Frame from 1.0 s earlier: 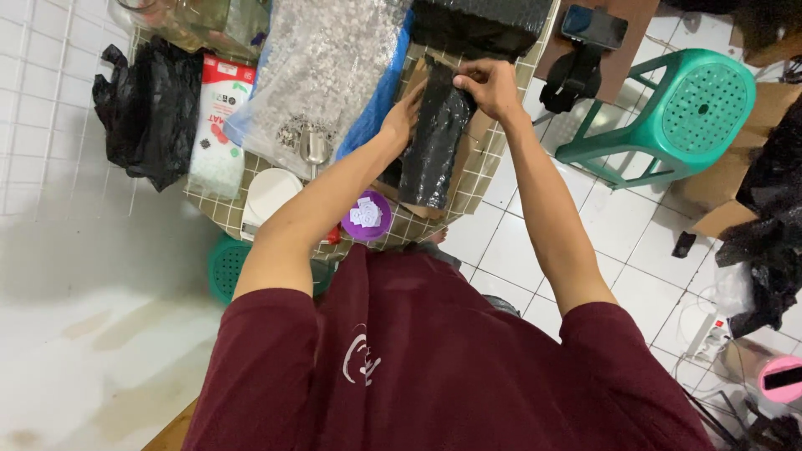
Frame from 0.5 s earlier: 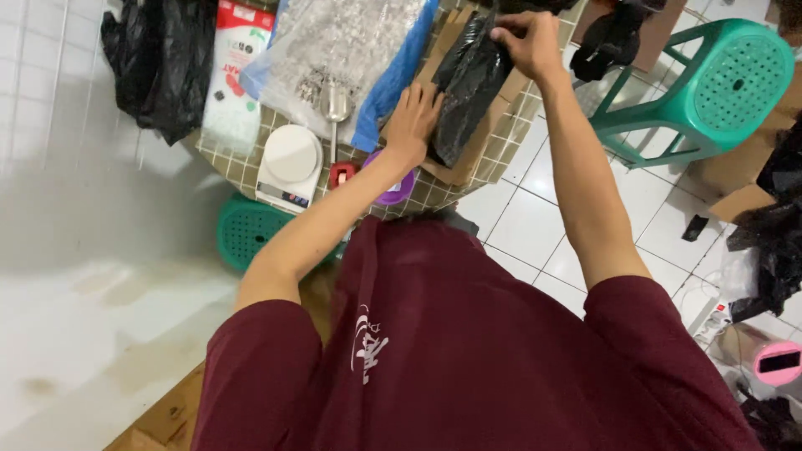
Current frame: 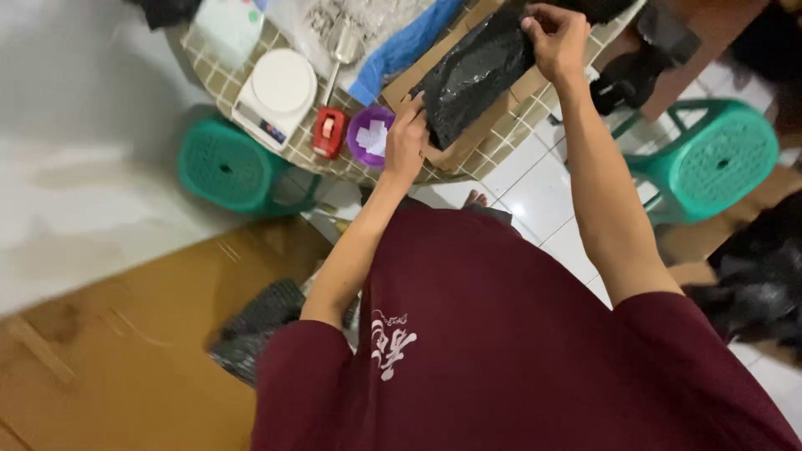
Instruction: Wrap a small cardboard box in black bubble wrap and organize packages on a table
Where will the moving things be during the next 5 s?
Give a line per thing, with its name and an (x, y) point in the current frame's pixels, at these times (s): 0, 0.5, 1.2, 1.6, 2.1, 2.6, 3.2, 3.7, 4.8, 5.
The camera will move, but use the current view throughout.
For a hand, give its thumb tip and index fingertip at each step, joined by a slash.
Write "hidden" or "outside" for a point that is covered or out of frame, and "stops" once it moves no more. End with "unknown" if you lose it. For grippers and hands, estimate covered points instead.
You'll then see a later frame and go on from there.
left hand: (424, 117)/(433, 102) (466, 133)/(449, 123) (447, 119)/(446, 134) (443, 117)/(442, 141) (444, 116)/(445, 139) (441, 116)/(442, 136) (441, 115)/(443, 134) (442, 114)/(444, 134) (441, 115)/(434, 132) (436, 118)/(429, 135)
right hand: (526, 17)/(528, 21) (531, 15)/(534, 22) (531, 11)/(531, 9) (533, 15)/(538, 13) (544, 17)/(550, 17) (559, 16)/(541, 12) (550, 71)/(530, 35) (545, 54)/(538, 32) (526, 32)/(539, 27) (540, 20)/(529, 22)

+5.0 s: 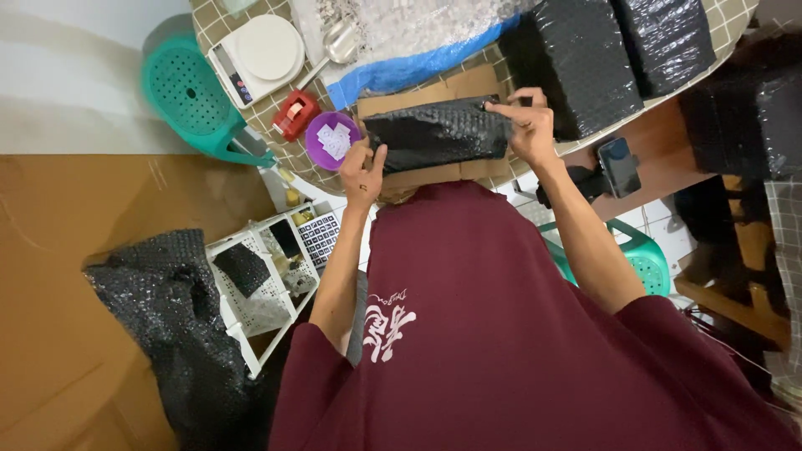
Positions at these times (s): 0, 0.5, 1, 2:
left hand: (383, 149)/(372, 161) (379, 144)/(358, 131) (378, 136)/(377, 128) (380, 137)/(376, 146)
right hand: (502, 111)/(490, 109) (499, 109)/(489, 118) (492, 109)/(485, 106) (484, 109)/(487, 94)

